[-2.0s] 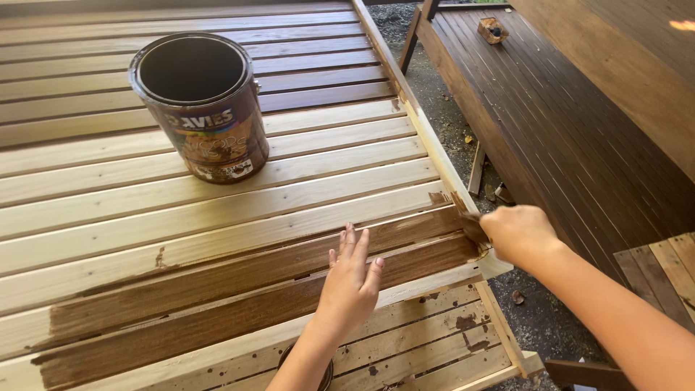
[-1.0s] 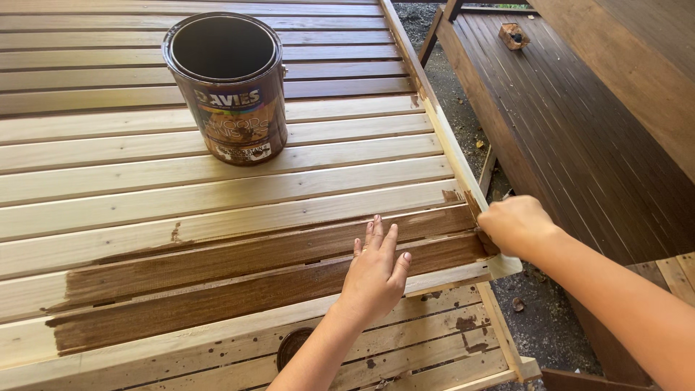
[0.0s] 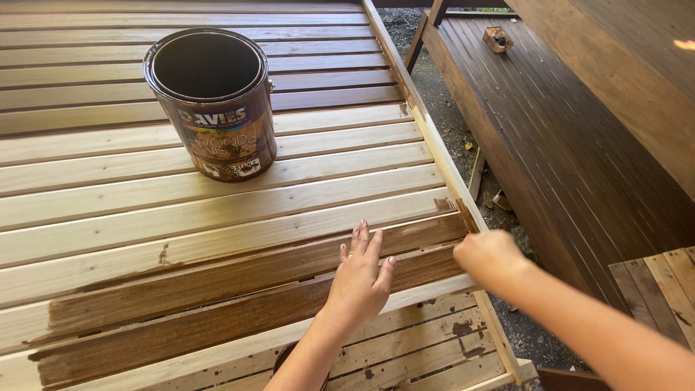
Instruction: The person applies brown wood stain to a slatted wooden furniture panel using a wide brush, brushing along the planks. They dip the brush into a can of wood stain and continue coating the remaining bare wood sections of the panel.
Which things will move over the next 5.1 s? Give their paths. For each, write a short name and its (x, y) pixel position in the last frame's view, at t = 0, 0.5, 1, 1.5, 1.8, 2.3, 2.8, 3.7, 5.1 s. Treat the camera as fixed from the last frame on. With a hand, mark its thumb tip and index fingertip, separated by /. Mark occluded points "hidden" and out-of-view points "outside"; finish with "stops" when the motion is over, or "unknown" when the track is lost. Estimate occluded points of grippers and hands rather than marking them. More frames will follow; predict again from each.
wide paintbrush with yellow and black handle: (460, 239) (446, 225) (463, 237) (475, 249) (414, 258) (422, 243) (428, 230) (190, 142) (196, 41)
left hand: (391, 260)/(376, 230) (347, 250)/(333, 225) (332, 250)/(319, 224) (348, 255)/(336, 227) (343, 251)/(330, 223) (262, 250)/(245, 226) (182, 266)/(169, 243) (100, 214)/(75, 187) (190, 149)/(159, 119)
right hand: (479, 261)/(479, 263) (453, 255)/(454, 247) (458, 264)/(459, 257) (482, 254)/(487, 248) (435, 258)/(436, 252) (370, 275)/(372, 274) (437, 225)/(453, 223) (229, 144)/(228, 141) (224, 51)/(212, 36)

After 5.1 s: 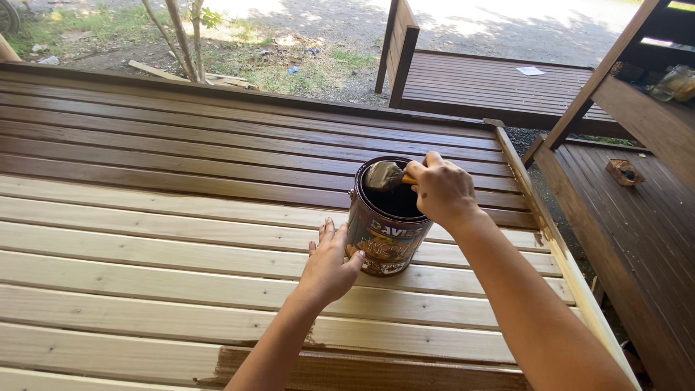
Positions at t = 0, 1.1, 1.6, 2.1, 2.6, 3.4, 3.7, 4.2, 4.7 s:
wide paintbrush with yellow and black handle: (395, 175) (426, 189) (443, 203) (433, 204) (419, 204) (176, 201) (68, 213) (26, 208) (204, 225)
open Davies wood stain can: (388, 217) (388, 217) (388, 217) (390, 216) (389, 213) (192, 212) (107, 229) (107, 240) (87, 267)
left hand: (362, 254)/(341, 222) (365, 250)/(337, 220) (367, 260)/(341, 231) (389, 245)/(335, 197) (390, 236)/(347, 179) (141, 249)/(97, 185) (24, 266)/outside outside outside
right hand: (415, 186)/(409, 173) (452, 206)/(447, 190) (464, 227)/(466, 209) (448, 213)/(459, 199) (430, 201)/(433, 195) (180, 198)/(191, 190) (50, 211)/(73, 204) (10, 187)/(51, 192) (243, 221)/(232, 229)

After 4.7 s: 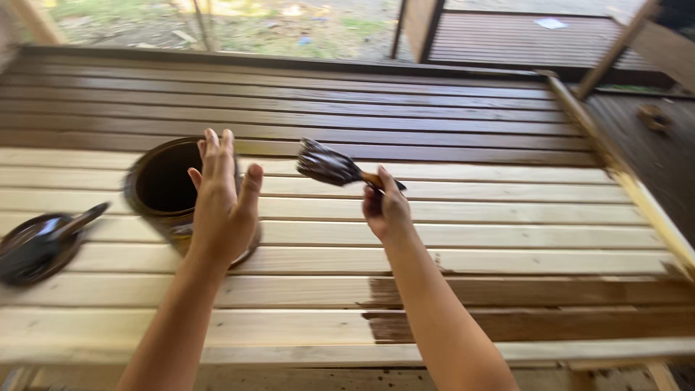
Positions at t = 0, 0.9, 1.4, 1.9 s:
wide paintbrush with yellow and black handle: (345, 172) (558, 264) (686, 272) (444, 258)
left hand: (257, 167)/(224, 132) (480, 252)/(457, 229) (502, 251)/(470, 234) (459, 252)/(426, 233)
right hand: (382, 164)/(370, 174) (585, 253)/(585, 263) outside (452, 241)/(456, 262)

